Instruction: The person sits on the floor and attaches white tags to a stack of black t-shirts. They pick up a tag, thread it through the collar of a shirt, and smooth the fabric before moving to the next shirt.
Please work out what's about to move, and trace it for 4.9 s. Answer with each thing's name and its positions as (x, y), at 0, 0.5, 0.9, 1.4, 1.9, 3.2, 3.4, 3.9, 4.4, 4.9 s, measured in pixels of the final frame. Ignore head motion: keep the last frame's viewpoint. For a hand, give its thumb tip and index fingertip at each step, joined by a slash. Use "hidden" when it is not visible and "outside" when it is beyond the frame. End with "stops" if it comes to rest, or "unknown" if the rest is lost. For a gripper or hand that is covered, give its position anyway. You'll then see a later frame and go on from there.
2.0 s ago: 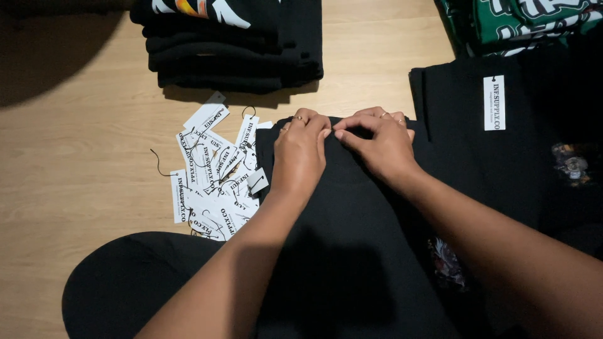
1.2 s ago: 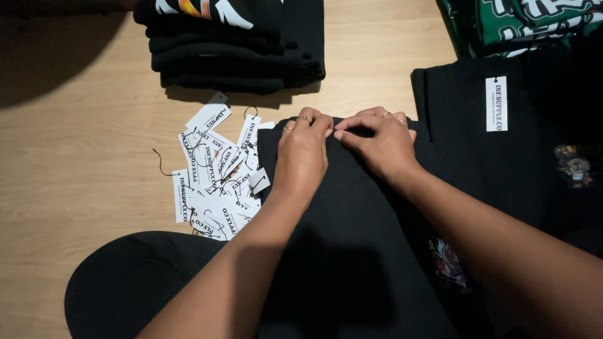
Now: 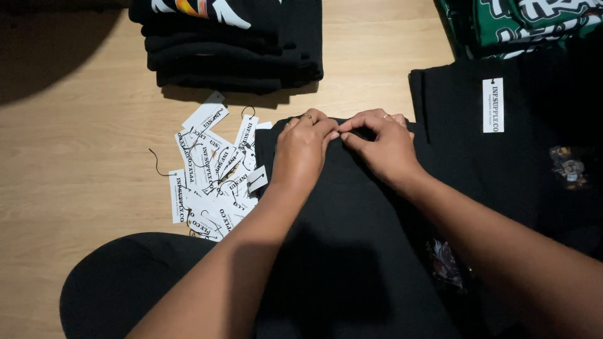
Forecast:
left hand: (337, 131)/(337, 131) (333, 128)/(333, 132) (334, 131)/(336, 132) (325, 126)/(330, 129) (328, 130)/(331, 135) stops

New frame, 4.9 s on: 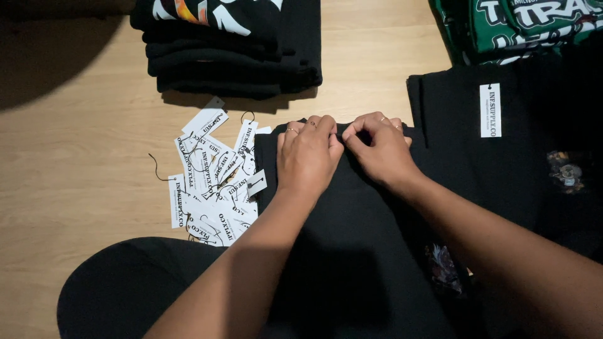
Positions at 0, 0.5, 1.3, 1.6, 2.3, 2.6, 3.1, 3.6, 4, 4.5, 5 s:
white hang tag: (257, 183) (253, 179) (282, 204) (323, 181) (341, 164) (336, 163) (331, 155) (334, 159) (330, 157) (329, 154) (325, 152)
left hand: (330, 138)/(329, 136) (315, 138)/(311, 140) (315, 143)/(310, 150) (315, 139)/(303, 138) (348, 157)/(336, 162) (331, 170)/(310, 152) (338, 164)/(311, 153) (332, 158)/(321, 168) (328, 161)/(320, 168) (327, 156)/(323, 143) (340, 166)/(326, 141)
right hand: (346, 138)/(348, 139) (348, 137)/(343, 135) (363, 141)/(359, 144) (367, 158)/(359, 160) (366, 172)/(361, 172) (364, 177)/(358, 177) (364, 181)/(358, 180) (365, 181)/(365, 174) (361, 181)/(362, 183) (360, 179)/(364, 185) (363, 182)/(365, 189)

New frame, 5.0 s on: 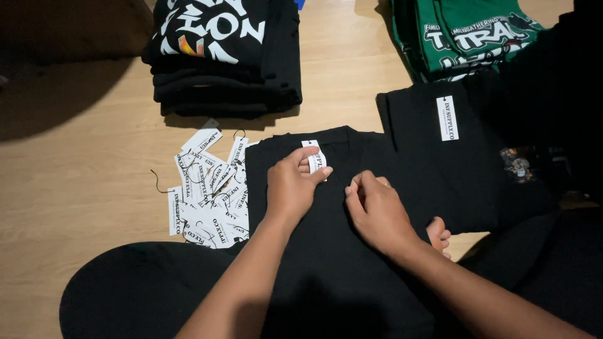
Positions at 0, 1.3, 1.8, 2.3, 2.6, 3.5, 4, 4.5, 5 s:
left hand: (329, 174)/(315, 152) (320, 173)/(307, 171) (301, 167)/(310, 170) (305, 179)/(306, 170) (310, 177)/(310, 172) (308, 182)/(318, 157) (315, 182)/(318, 146) (315, 182)/(322, 149) (314, 183)/(325, 142)
right hand: (350, 188)/(354, 195) (349, 194)/(356, 201) (348, 186)/(346, 169) (338, 181)/(335, 181) (343, 176)/(337, 175) (330, 171)/(333, 178) (330, 183)/(336, 174) (334, 160)/(332, 161) (327, 160)/(322, 147)

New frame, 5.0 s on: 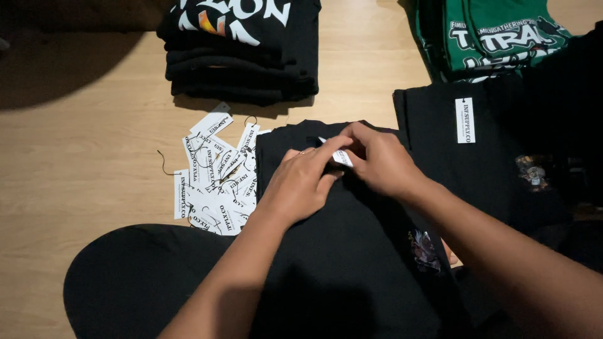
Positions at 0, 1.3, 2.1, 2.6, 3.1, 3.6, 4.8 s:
white hang tag: (337, 155) (333, 160) (317, 151) (321, 155) (325, 156) (325, 162) (321, 162)
left hand: (328, 179)/(344, 138) (328, 177)/(342, 154) (312, 165)/(321, 137) (313, 169)/(323, 140) (316, 158)/(331, 150) (321, 155)/(329, 152) (324, 158)/(327, 155)
right hand: (344, 157)/(339, 143) (347, 169)/(343, 152) (335, 183)/(328, 156) (327, 185)/(320, 167) (327, 176)/(329, 168) (332, 178)/(337, 180) (330, 175)/(338, 182)

